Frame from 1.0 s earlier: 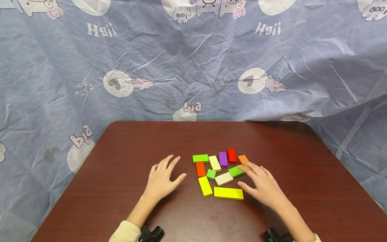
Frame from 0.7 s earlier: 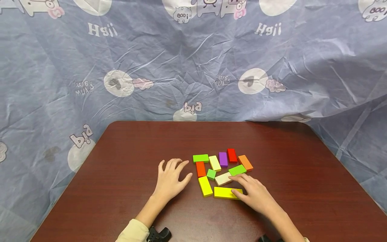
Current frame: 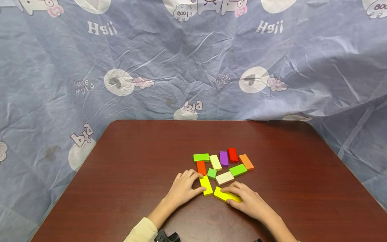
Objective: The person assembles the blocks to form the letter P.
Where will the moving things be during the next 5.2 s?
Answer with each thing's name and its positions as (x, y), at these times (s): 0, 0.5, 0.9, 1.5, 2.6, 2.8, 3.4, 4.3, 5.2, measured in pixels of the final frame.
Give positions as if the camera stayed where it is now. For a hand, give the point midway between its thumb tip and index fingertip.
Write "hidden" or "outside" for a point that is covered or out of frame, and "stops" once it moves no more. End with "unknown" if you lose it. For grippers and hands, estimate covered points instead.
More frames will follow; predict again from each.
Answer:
long yellow block: (228, 197) (225, 209) (213, 213) (207, 213) stops
left hand: (209, 184) (210, 185) (211, 184) (209, 185) (214, 200) (213, 200) unknown
right hand: (227, 196) (222, 203) (215, 204) (210, 203) (214, 194) (212, 178) (209, 174) stops

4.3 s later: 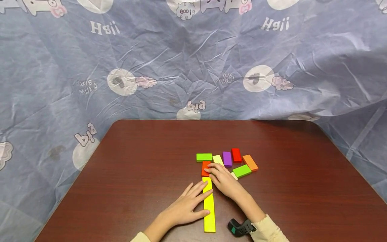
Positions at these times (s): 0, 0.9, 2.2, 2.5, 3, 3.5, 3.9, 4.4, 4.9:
pale yellow block: (218, 161) (218, 161) (218, 161) (218, 161) (218, 161) (217, 164) (219, 156) (217, 153) (210, 141)
right hand: (211, 173) (212, 175) (209, 156) (210, 158) (216, 154) (222, 165) (223, 160) (223, 159) (215, 147)

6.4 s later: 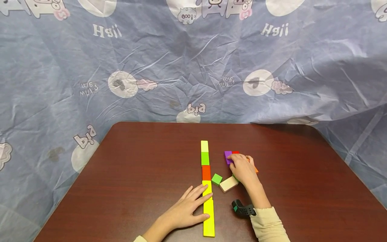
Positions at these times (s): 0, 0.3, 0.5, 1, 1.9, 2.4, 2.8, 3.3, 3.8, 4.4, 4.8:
purple block: (229, 157) (219, 159) (217, 159) (221, 149) (215, 144) stops
right hand: (234, 161) (224, 161) (223, 161) (225, 151) (218, 147) (220, 146) (232, 154) (239, 160) (236, 159) (235, 156) (235, 155)

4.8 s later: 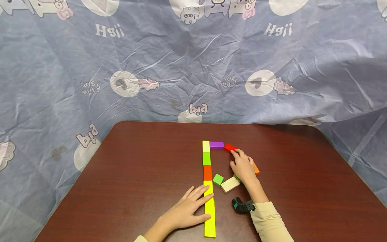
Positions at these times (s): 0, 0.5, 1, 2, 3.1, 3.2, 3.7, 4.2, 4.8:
orange block: (256, 169) (253, 166) (250, 164) (244, 160) stops
green rectangular block: (238, 179) (238, 179) (238, 179) (238, 179) (247, 176) (248, 176) (247, 176) stops
right hand: (237, 156) (247, 160) (257, 163) (249, 161) (256, 173) (256, 172) (254, 174) (252, 173) (239, 185)

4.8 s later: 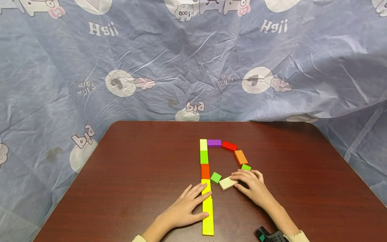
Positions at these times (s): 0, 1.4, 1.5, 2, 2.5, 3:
right hand: (237, 183) (218, 179) (217, 179) (225, 181) (224, 180) (243, 171)

